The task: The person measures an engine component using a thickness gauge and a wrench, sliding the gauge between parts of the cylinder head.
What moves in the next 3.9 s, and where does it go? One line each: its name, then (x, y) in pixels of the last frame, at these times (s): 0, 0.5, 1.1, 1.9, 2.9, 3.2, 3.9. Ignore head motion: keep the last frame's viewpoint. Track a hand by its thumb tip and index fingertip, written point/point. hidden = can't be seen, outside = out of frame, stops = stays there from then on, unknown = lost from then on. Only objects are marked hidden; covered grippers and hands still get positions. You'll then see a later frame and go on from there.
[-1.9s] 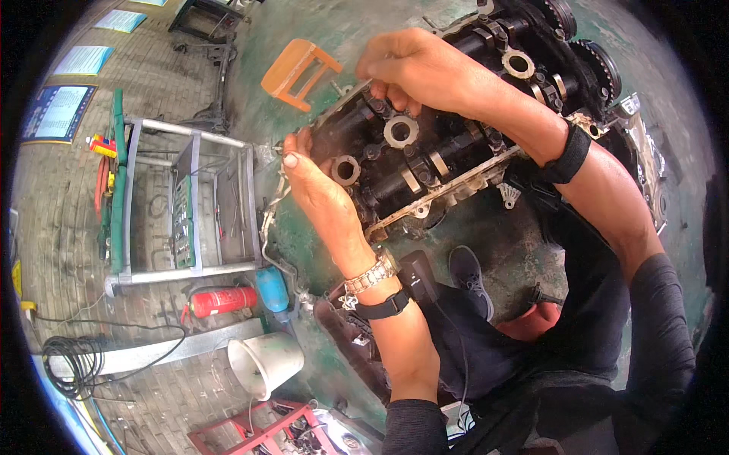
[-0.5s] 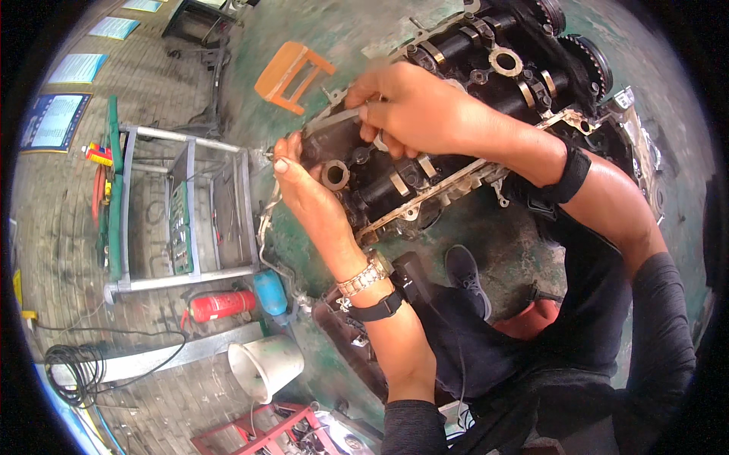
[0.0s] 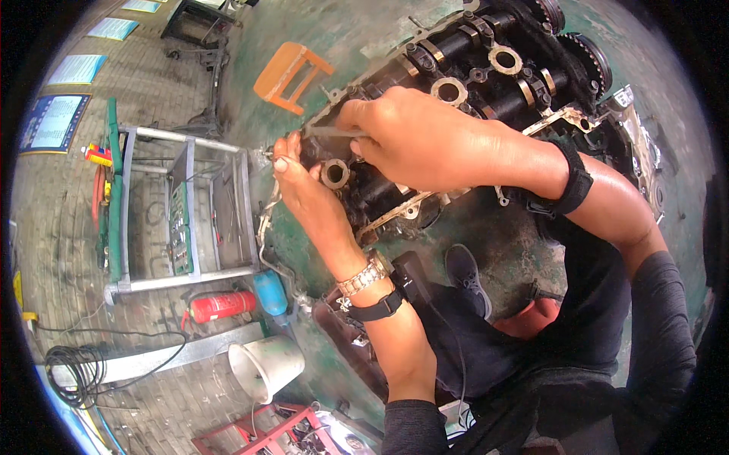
silver metal wrench: (339, 132) (339, 124) (333, 141) (324, 144) (321, 155) (324, 116) (335, 102)
left hand: (274, 159)/(282, 139) (275, 162)/(284, 138) (276, 161)/(284, 138) (295, 156)/(284, 137) (274, 157)/(283, 138) (269, 163)/(281, 139) (269, 167)/(279, 139)
right hand: (370, 146)/(361, 132) (366, 113)/(360, 107) (356, 153)/(364, 154) (368, 184)/(344, 164) (361, 212)/(363, 202) (350, 104)/(339, 103) (357, 73)/(346, 79)

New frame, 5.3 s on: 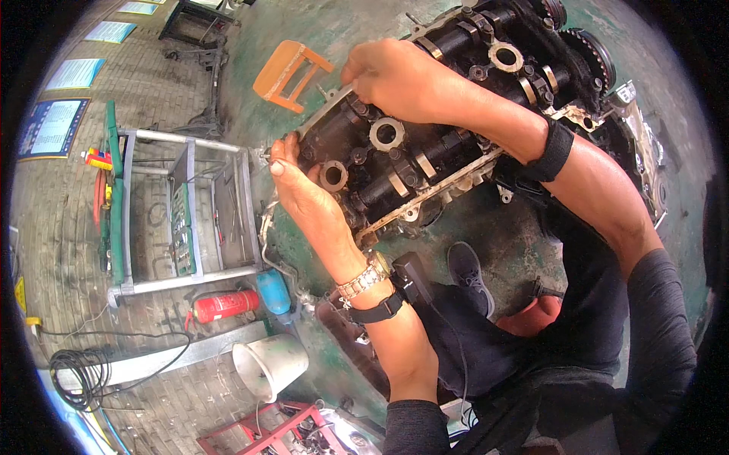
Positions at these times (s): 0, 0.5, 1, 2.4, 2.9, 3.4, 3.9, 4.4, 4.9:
silver metal wrench: (331, 105) (337, 100) (336, 107) (325, 139) (322, 147) (318, 156) (329, 104) stops
right hand: (362, 83)/(351, 76) (365, 95)/(356, 81) (372, 107)/(368, 90) (378, 171)/(377, 154) (380, 198)/(374, 176) (374, 215)/(354, 175) (348, 78)/(339, 77) (355, 79)/(344, 87) (355, 81)/(345, 67)

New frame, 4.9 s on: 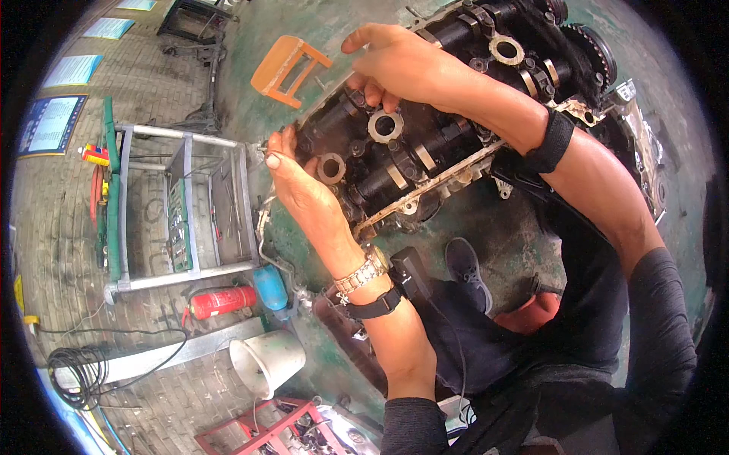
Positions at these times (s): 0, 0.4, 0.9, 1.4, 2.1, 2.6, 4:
right hand: (354, 72)/(344, 59) (356, 70)/(350, 51) (363, 85)/(363, 72) (363, 83)/(360, 70) (360, 89)/(355, 74) (373, 104)/(376, 97) (357, 54)/(329, 56)

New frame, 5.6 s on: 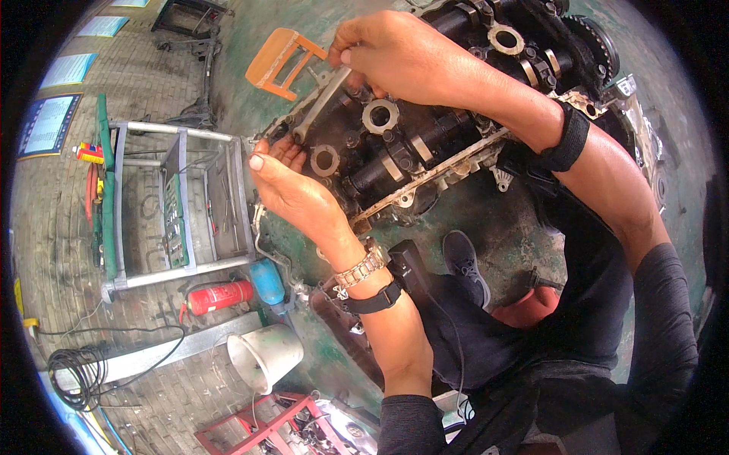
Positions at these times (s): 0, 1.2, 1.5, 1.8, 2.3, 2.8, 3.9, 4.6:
silver metal wrench: (326, 97) (331, 118) (331, 119) (329, 134) (324, 160) (323, 167) (327, 97) (328, 112)
right hand: (351, 58)/(337, 58) (366, 121)/(374, 105) (373, 122)/(382, 106) (391, 152)/(388, 137) (399, 212)/(363, 169) (360, 225)/(346, 198) (351, 56)/(345, 68) (353, 100)/(351, 90)

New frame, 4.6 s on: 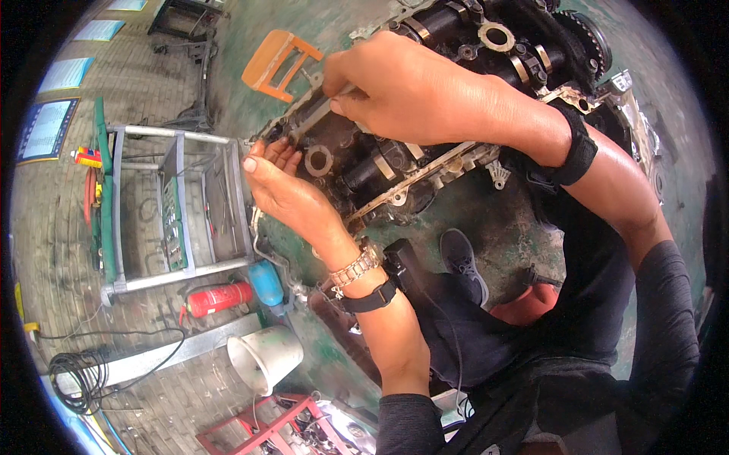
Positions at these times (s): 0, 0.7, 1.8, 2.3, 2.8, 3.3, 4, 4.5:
silver metal wrench: (321, 113) (321, 128) (315, 169) (330, 94) (323, 93) (320, 109) (325, 115) (319, 154)
right hand: (345, 100)/(344, 91) (363, 136)/(375, 119) (358, 222)/(342, 201) (355, 37)/(341, 48) (344, 51)/(331, 58) (339, 81)/(338, 77) (357, 118)/(362, 104) (395, 199)/(360, 160)

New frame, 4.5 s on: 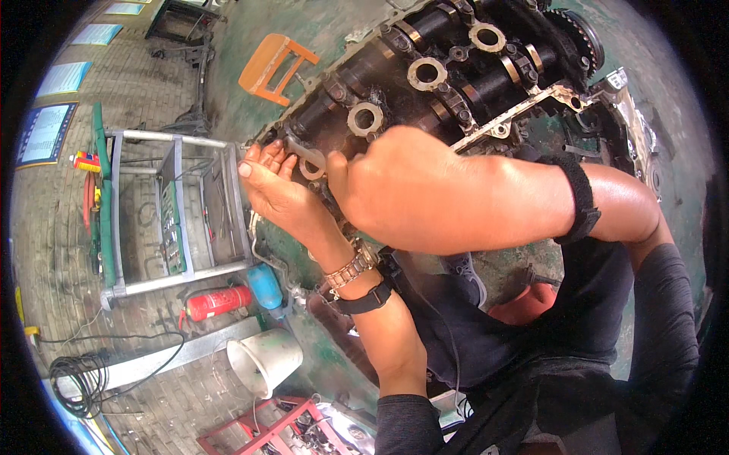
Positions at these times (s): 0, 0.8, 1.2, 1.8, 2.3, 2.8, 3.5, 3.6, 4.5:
silver metal wrench: (312, 158) (303, 167) (321, 74) (311, 96) (314, 99) (316, 107) (314, 123) (311, 132) (311, 168)
right hand: (388, 201)/(353, 163) (339, 218)/(332, 197) (336, 66)/(310, 74) (348, 58)/(331, 67) (339, 71)/(323, 70) (347, 87)/(337, 84) (342, 124)/(347, 110) (344, 140)/(354, 126) (367, 223)/(357, 201)

